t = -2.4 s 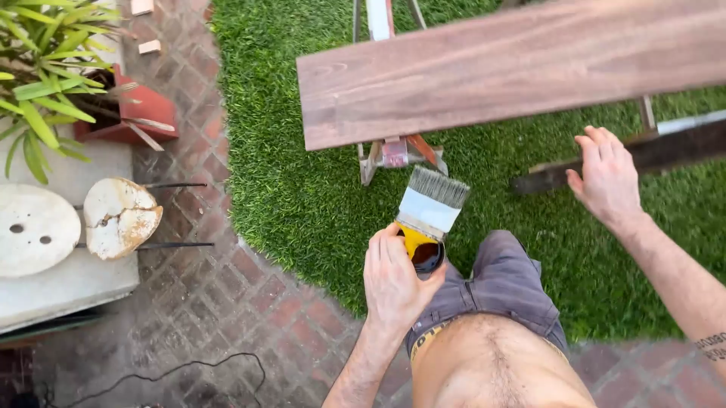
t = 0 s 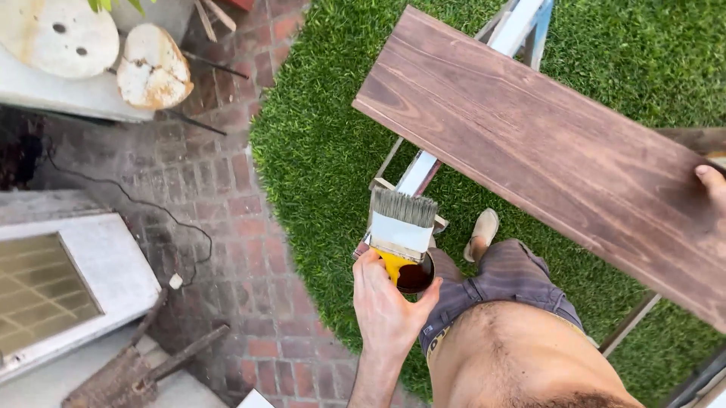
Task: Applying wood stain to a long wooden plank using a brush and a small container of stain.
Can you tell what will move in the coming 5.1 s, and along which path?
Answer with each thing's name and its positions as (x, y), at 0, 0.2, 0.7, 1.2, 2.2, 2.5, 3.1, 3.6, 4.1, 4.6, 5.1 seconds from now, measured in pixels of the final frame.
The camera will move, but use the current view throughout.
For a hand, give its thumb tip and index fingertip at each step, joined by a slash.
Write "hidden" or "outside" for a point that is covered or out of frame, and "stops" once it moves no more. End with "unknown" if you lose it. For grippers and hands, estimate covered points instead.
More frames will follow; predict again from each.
yellow-handled paintbrush: (397, 249) (394, 243) (331, 239) (284, 220) (472, 249) (548, 274) (683, 293) outside outside (656, 120) (600, 66)
small green can of wood stain: (413, 273) (411, 265) (351, 252) (302, 236) (484, 280) (560, 307) (686, 328) outside outside outside outside
long wooden plank: (613, 181) (623, 217) stops
left hand: (436, 280)/(381, 257) (436, 269)/(383, 256) (375, 255)/(316, 244) (323, 247)/(278, 232) (495, 304)/(465, 250) (566, 333)/(541, 278) (689, 356)/(675, 299) outside outside (607, 171)/(613, 161) (554, 92)/(544, 87)
right hand: (702, 168)/(705, 167) (600, 190)/(642, 170) (402, 115)/(421, 86) (337, 112)/(346, 74) outside (706, 263)/outside outside (712, 361)/outside (717, 322)/outside outside (681, 202)/outside

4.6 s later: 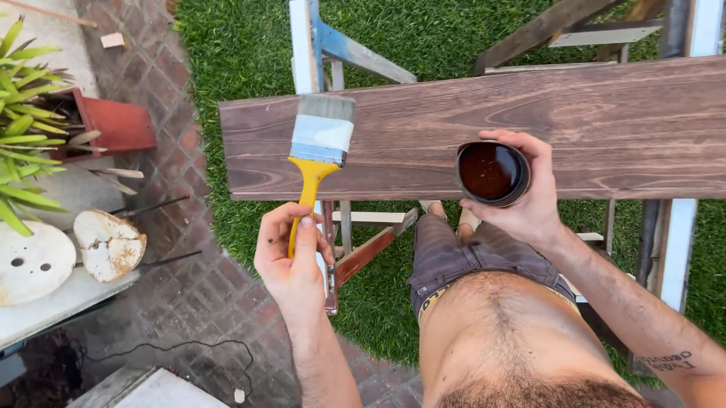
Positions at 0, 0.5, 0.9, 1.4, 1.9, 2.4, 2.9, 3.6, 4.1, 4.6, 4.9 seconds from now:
yellow-handled paintbrush: (315, 162) (241, 160) (327, 166) (369, 156) (344, 158) (339, 169) (343, 174) (367, 170) (369, 169) (345, 161) (345, 166)
small green can of wood stain: (492, 172) (439, 150) (413, 148) (410, 151) (411, 141) (409, 146) (414, 145) (419, 148) stops
left hand: (307, 219)/(305, 211) (200, 214)/(213, 199) (293, 208)/(296, 195) (362, 181)/(358, 172) (259, 160)/(300, 163) (268, 173)/(309, 166) (269, 176)/(300, 179) (338, 181)/(336, 183) (344, 181)/(342, 185) (267, 162)/(303, 165) (277, 167)/(315, 166)
right hand: (460, 199)/(508, 140) (415, 180)/(444, 112) (389, 174)/(412, 114) (382, 178)/(408, 117) (388, 168)/(415, 109) (389, 171)/(413, 110) (391, 171)/(418, 110) (388, 175)/(422, 114) (390, 174)/(422, 115) (400, 173)/(426, 115) (397, 174)/(424, 116)

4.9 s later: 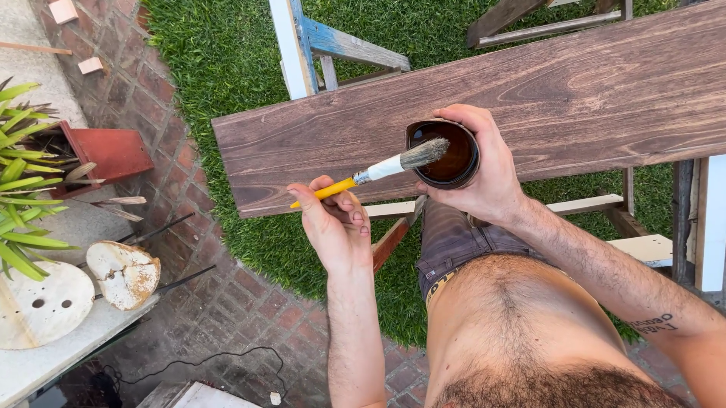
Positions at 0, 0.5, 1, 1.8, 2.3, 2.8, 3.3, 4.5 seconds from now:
yellow-handled paintbrush: (361, 178) (311, 163) (329, 137) (401, 113) (233, 130) (265, 114) (361, 124) (449, 188)
small green can of wood stain: (442, 153) (475, 138) (479, 126) (525, 119) (508, 113) (462, 115) (462, 99) (488, 147)
left hand: (289, 191)/(329, 183) (244, 193)/(283, 176) (309, 140)/(313, 137) (400, 116)/(404, 112) (244, 129)/(244, 127) (273, 114)/(269, 109) (368, 132)/(371, 134) (445, 199)/(431, 205)
right hand: (420, 180)/(445, 115) (445, 164)/(479, 99) (448, 154)/(487, 90) (491, 142)/(536, 99) (483, 143)/(521, 92) (439, 134)/(464, 92) (440, 131)/(458, 63) (453, 186)/(485, 107)

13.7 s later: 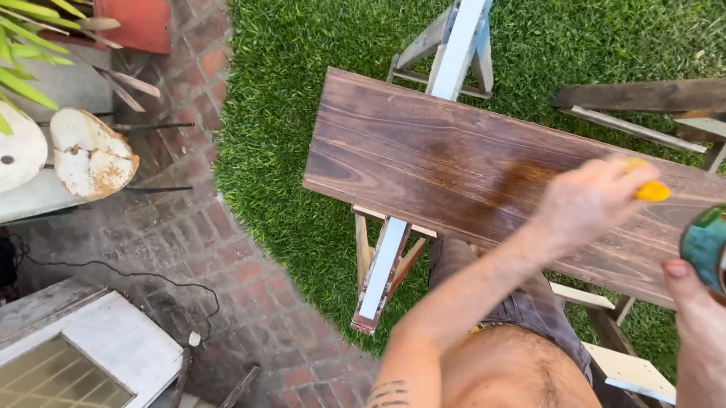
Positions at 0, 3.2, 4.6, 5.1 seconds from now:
yellow-handled paintbrush: (630, 185) (265, 192) outside outside
small green can of wood stain: (706, 249) hidden outside outside
left hand: (642, 184)/(639, 178) (274, 193)/(272, 191) outside outside

